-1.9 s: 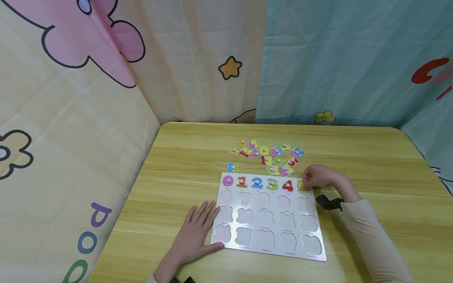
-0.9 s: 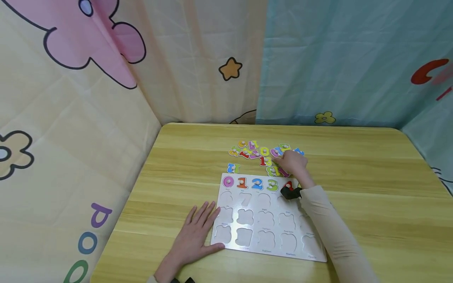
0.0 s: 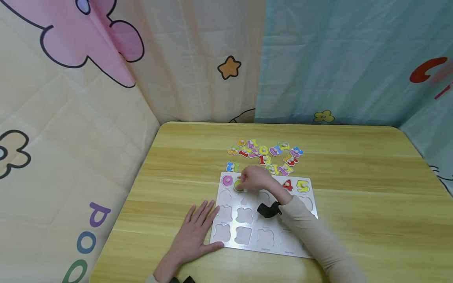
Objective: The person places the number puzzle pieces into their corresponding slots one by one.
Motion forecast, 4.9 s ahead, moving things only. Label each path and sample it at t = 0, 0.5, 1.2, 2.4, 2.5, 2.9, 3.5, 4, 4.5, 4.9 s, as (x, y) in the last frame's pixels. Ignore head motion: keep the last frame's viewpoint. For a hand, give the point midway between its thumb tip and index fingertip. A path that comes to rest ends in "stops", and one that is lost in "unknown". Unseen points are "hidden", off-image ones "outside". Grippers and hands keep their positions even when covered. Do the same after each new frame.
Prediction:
green number 6 piece: (239, 185) (226, 196) stops
pink number 7 piece: (253, 153) (253, 153) (253, 153) (253, 153) (253, 153) (253, 153) (253, 153) (255, 153) (250, 169) (245, 192)
right hand: (239, 187) (226, 199) (224, 199) (226, 197) (227, 191) (250, 157) (255, 155) (256, 156) (251, 170) (246, 192)

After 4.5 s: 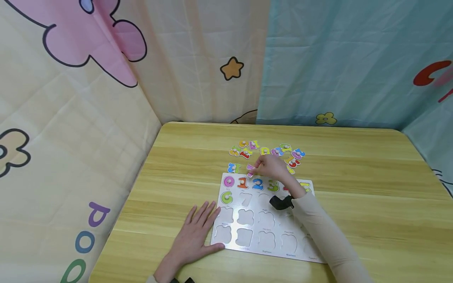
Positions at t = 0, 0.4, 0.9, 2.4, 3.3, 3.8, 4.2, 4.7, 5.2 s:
pink number 7 piece: (251, 171) (246, 194) (245, 200) stops
right hand: (252, 172) (247, 194) (246, 201) (247, 200) (247, 192) (264, 152) (265, 152) (265, 153) (267, 162)

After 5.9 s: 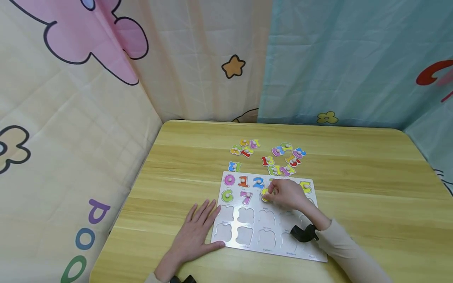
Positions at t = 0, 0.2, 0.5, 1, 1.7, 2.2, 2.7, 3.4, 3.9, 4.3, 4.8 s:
orange number 9 piece: (244, 142) (244, 142) (244, 142) (244, 142) (244, 142) (244, 142) (244, 142) (245, 143) (249, 144) (258, 158) (278, 190)
right hand: (267, 197) (265, 200) (265, 201) (265, 203) (265, 203) (261, 189) (245, 142) (245, 145) (251, 143) (259, 160) (280, 193)

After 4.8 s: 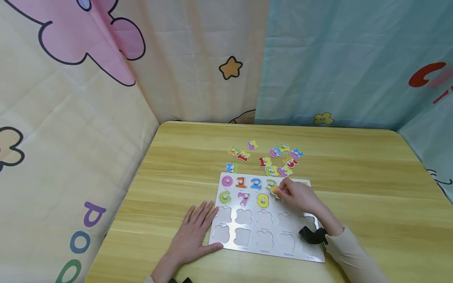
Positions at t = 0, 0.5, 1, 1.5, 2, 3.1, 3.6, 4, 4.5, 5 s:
orange number 9 piece: (275, 191) (282, 202) stops
blue and pink number 10 piece: (275, 152) (275, 152) (275, 152) (275, 152) (275, 152) (275, 151) (275, 151) (289, 170) (306, 205) (304, 206)
right hand: (277, 194) (283, 205) (282, 206) (282, 206) (283, 195) (274, 154) (276, 154) (293, 175) (308, 206) (305, 209)

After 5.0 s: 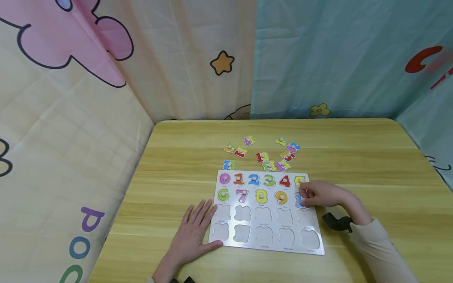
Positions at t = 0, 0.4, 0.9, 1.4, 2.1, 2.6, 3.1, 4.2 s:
yellow and red number 11 piece: (240, 152) (240, 152) (240, 152) (240, 152) (240, 152) (238, 152) (240, 153) (227, 211)
right hand: (304, 203) (303, 201) (302, 201) (300, 199) (246, 153) (239, 153) (240, 152) (227, 211)

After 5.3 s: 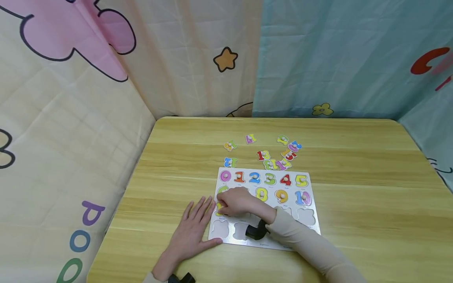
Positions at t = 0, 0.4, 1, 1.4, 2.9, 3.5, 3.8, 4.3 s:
blue and green number 12 piece: (230, 162) (230, 162) (230, 162) (230, 162) (229, 162) (238, 159) (243, 168) (244, 207)
right hand: (221, 211) (220, 211) (220, 212) (220, 212) (227, 163) (236, 161) (242, 168) (244, 204)

